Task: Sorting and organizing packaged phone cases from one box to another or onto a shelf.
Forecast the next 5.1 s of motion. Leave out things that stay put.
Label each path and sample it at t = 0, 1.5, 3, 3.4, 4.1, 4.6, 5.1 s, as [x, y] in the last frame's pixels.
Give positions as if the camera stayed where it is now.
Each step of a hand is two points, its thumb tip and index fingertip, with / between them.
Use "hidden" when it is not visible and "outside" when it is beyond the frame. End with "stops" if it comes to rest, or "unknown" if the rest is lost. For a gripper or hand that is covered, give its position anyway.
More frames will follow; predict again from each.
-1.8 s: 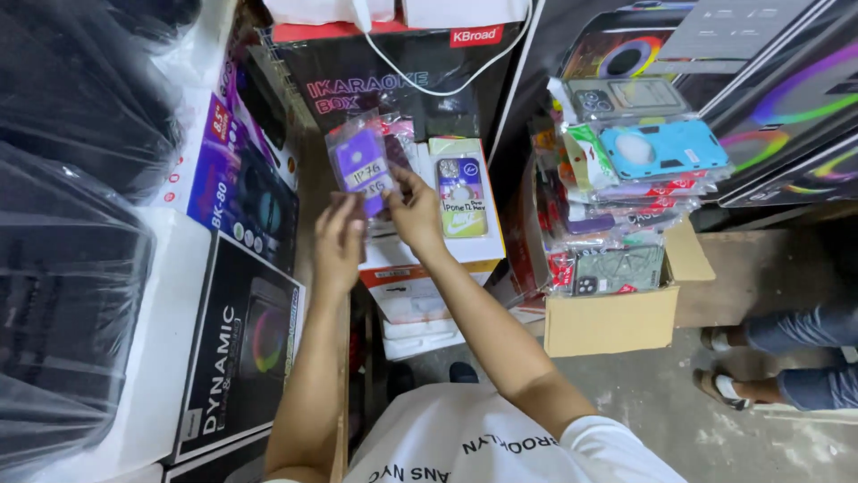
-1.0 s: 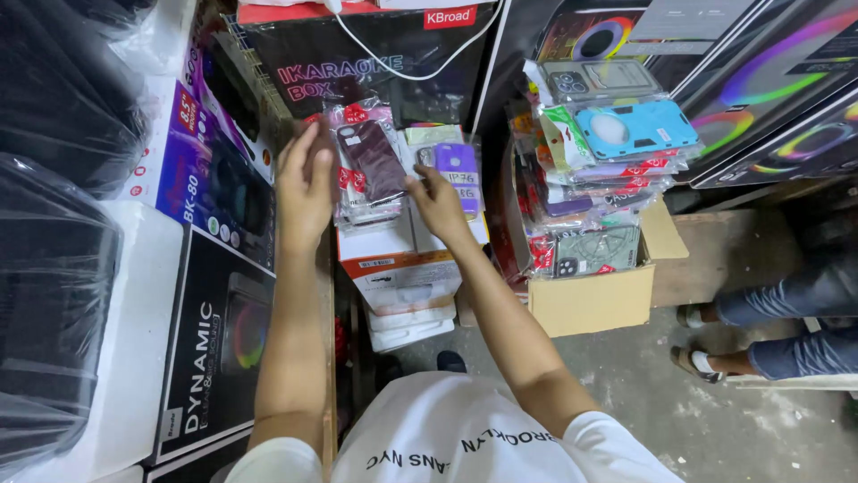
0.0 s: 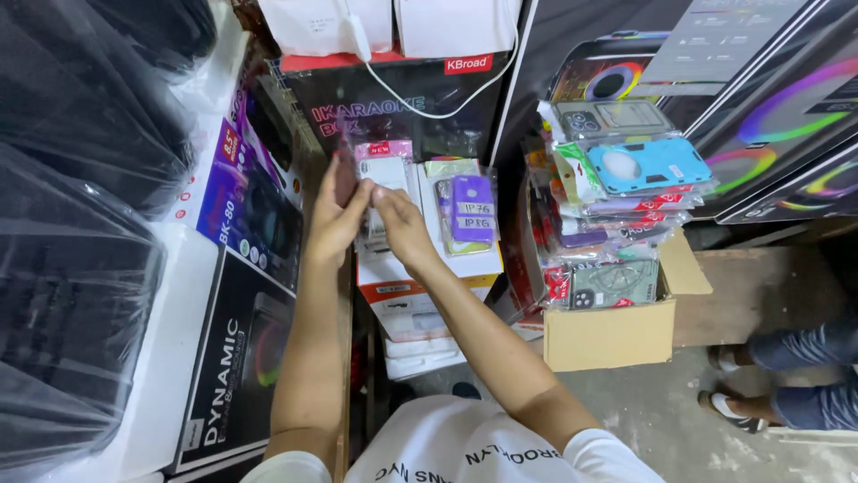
maroon phone case in plastic sleeve: [349, 168] [337, 152] [472, 193] [454, 199] [456, 208] stops
clear whitish phone case in red-tagged sleeve: hidden hidden [400, 191] [400, 191] [382, 175] [381, 207] [363, 201]
brown wiping cloth: [342, 181] [322, 189] [319, 239] [357, 237] [328, 210] [339, 208] [349, 205]
left hand: [374, 179]/[339, 149] [356, 186]/[332, 162] [320, 236]/[313, 211] [358, 227]/[356, 206] [321, 199]/[313, 175] [380, 171]/[381, 156] [368, 200]/[358, 172]
right hand: [376, 196]/[365, 193] [354, 231]/[381, 163] [489, 210]/[500, 203] [463, 227]/[479, 187] [401, 222]/[392, 192] [375, 246]/[383, 226] [373, 235]/[372, 182]

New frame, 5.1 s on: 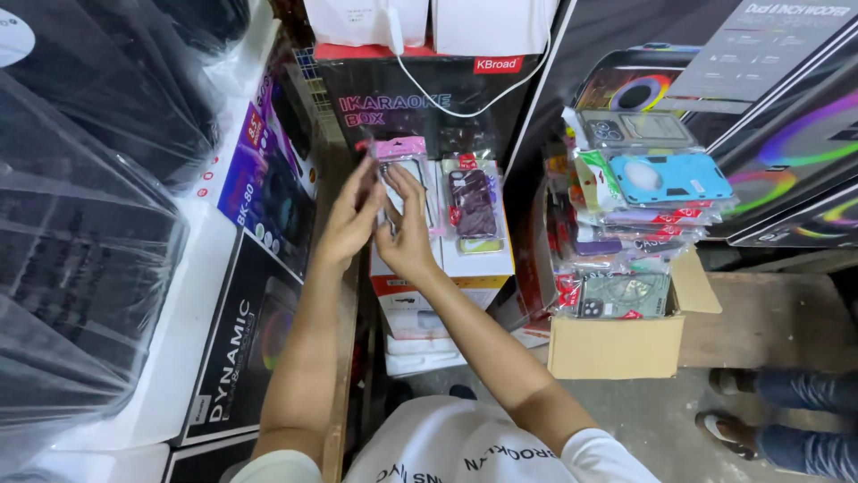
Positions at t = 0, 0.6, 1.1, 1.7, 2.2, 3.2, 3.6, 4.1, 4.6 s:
clear whitish phone case in red-tagged sleeve: [381, 188] [375, 182] [404, 200] [374, 155] [403, 204] [477, 196] stops
black-edged phone case in pink-topped package: [406, 174] [406, 174] [406, 174] [406, 174] [406, 174] [406, 174] [442, 184] [437, 179] [455, 145]
brown wiping cloth: [365, 192] [331, 210] [339, 194] [350, 174] hidden hidden hidden hidden hidden
left hand: [385, 187]/[375, 158] [363, 204]/[322, 189] [410, 157]/[410, 140] [390, 185]/[357, 142] [424, 172]/[426, 161] [388, 204]/[388, 186] [387, 176]/[387, 161] [435, 161]/[431, 144] [429, 189]/[424, 164]
right hand: [388, 223]/[390, 169] [396, 198]/[401, 186] [415, 214]/[424, 191] [389, 185]/[374, 160] [406, 217]/[422, 194] [489, 216]/[507, 196] [433, 218]/[450, 197] [431, 222]/[448, 203] [431, 196]/[430, 187]

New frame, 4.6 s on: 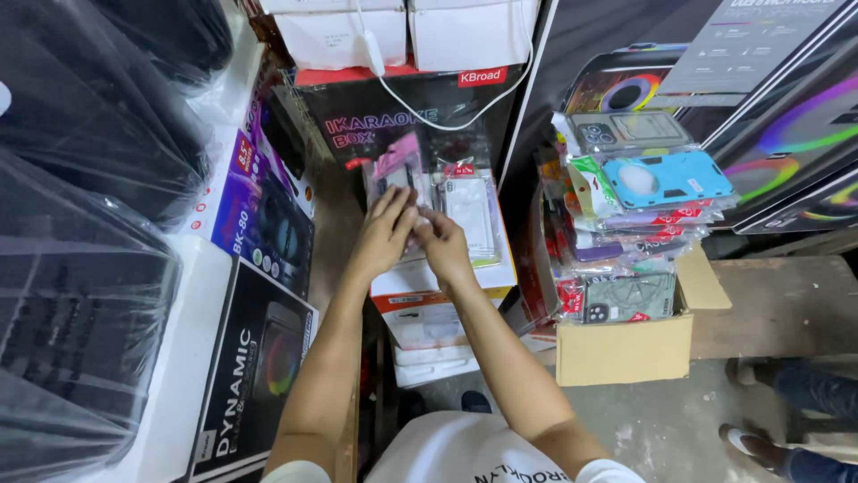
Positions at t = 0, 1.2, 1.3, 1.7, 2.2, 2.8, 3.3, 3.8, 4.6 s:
black-edged phone case in pink-topped package: [397, 181] [394, 182] [391, 180] [393, 188] [367, 202] [400, 204] [401, 204] [417, 207] [471, 222]
left hand: [414, 213]/[409, 189] [413, 213]/[411, 196] [409, 222]/[409, 203] [414, 203]/[411, 185] [381, 222]/[345, 175] [413, 185]/[410, 170] [413, 194]/[415, 175] [366, 244]/[364, 221] [385, 191]/[380, 173]
right hand: [416, 220]/[416, 211] [406, 235]/[417, 216] [403, 230]/[412, 213] [405, 237]/[414, 213] [380, 227]/[376, 198] [397, 245]/[426, 206] [404, 242]/[421, 209] [420, 235]/[443, 198] [431, 262]/[405, 236]

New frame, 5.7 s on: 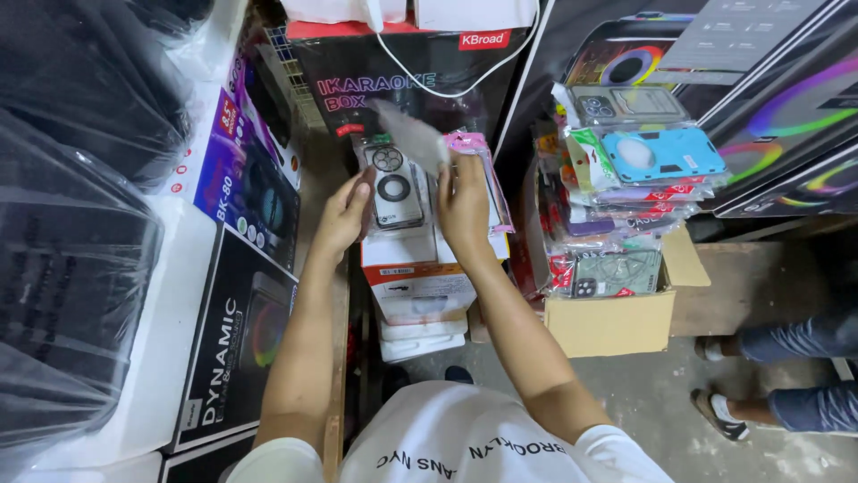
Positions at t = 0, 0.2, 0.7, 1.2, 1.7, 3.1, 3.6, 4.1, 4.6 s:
clear phone case with handwritten Reno label: [409, 137] [395, 168] [385, 173] [379, 170] [394, 195] [487, 181] [490, 189] stops
black-ringed phone case in green-tagged sleeve: [393, 185] [393, 185] [393, 185] [393, 185] [393, 185] [393, 185] [393, 185] [418, 166] [407, 197]
brown wiping cloth: [367, 195] [364, 192] [355, 184] [345, 177] hidden [352, 189] [359, 195] [365, 202] hidden
left hand: [370, 190]/[372, 173] [365, 170]/[358, 146] [396, 185]/[393, 165] [369, 181]/[347, 159] [414, 175]/[417, 162] [355, 185]/[349, 167] [409, 164]/[406, 147] [361, 193]/[361, 179] [400, 166]/[401, 154]
right hand: [443, 167]/[442, 160] [416, 202]/[428, 193] [409, 208]/[420, 198] [393, 219]/[389, 192] [411, 223]/[430, 200] [461, 236]/[464, 203] [415, 238]/[404, 218] [418, 203]/[414, 199] [416, 226]/[426, 217]

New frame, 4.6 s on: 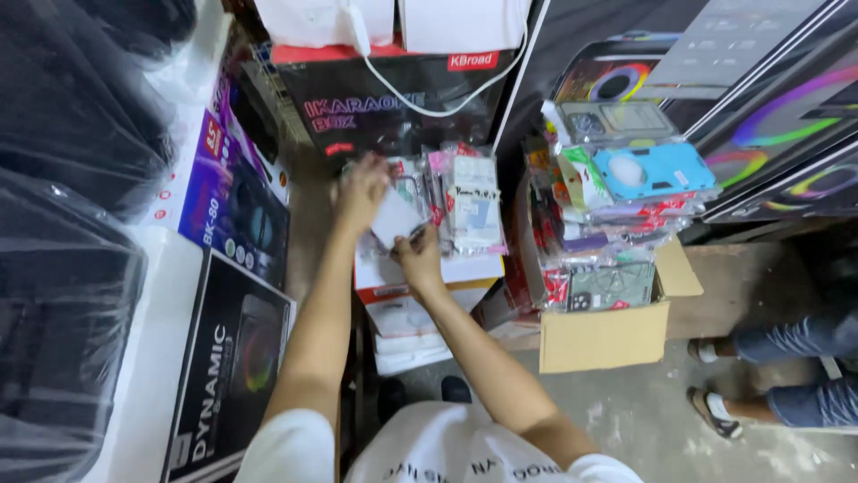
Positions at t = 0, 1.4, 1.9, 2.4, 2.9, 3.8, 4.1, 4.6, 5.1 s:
black-ringed phone case in green-tagged sleeve: [391, 212] [388, 211] [392, 207] [489, 199] [475, 202] stops
clear purple-edged magnetic ring case: [420, 205] [420, 205] [420, 205] [420, 205] [420, 205] [405, 218] [396, 185] [397, 210] [389, 215]
brown wiping cloth: hidden [378, 214] [379, 229] [464, 220] [441, 226] [369, 249] [348, 215] hidden hidden
left hand: [387, 179]/[388, 166] [397, 222]/[385, 194] [393, 244]/[388, 220] [473, 220]/[467, 196] [452, 200]/[445, 191] [369, 244]/[375, 224] [337, 202]/[331, 182] [381, 179]/[375, 162] [378, 208]/[373, 185]
right hand: [403, 239]/[413, 230] [397, 246]/[410, 221] [405, 246]/[415, 222] [494, 239]/[504, 214] [476, 167]/[480, 181] [405, 258]/[400, 236] [417, 217]/[423, 193] [410, 233]/[417, 232] [409, 238]/[417, 231]

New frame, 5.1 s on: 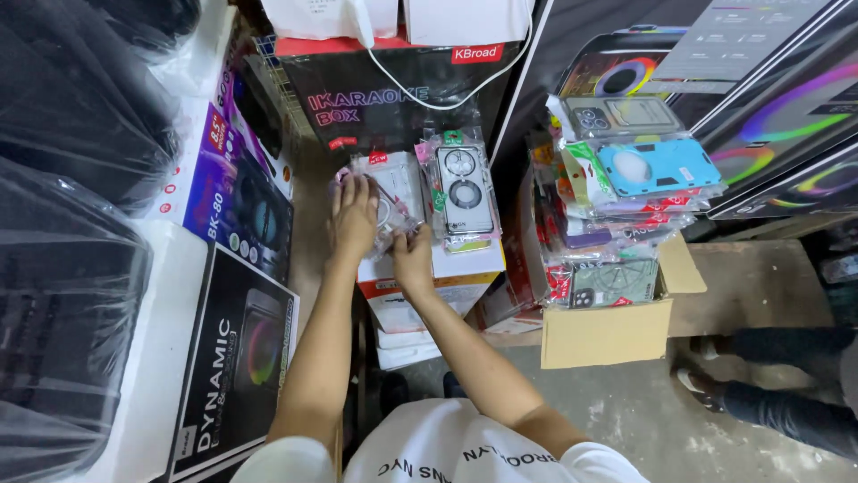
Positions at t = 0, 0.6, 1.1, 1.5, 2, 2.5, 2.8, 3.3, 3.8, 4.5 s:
clear purple-edged magnetic ring case: [381, 208] [378, 202] [385, 219] [392, 214] [473, 193] [487, 194] stops
translucent white phone case in plastic sleeve: [398, 178] [398, 178] [398, 178] [398, 178] [398, 178] [398, 178] [398, 178] [387, 207] [413, 217] [393, 217]
brown wiping cloth: hidden [338, 221] [354, 233] [367, 244] [421, 214] [390, 163] [383, 192] [346, 220] hidden hidden
left hand: [371, 202]/[367, 179] [352, 213]/[337, 196] [390, 172]/[385, 159] [379, 253]/[371, 228] [437, 222]/[431, 199] [407, 183]/[413, 166] [392, 207]/[394, 185] [339, 209]/[331, 188] [383, 181]/[380, 166] [400, 235]/[399, 214]
right hand: [401, 231]/[410, 225] [380, 242]/[388, 212] [390, 252]/[404, 222] [397, 249]/[410, 216] [479, 222]/[495, 192] [404, 252]/[394, 221] [404, 242]/[395, 213] [393, 213]/[395, 204] [417, 242]/[423, 237] [414, 251]/[419, 241]

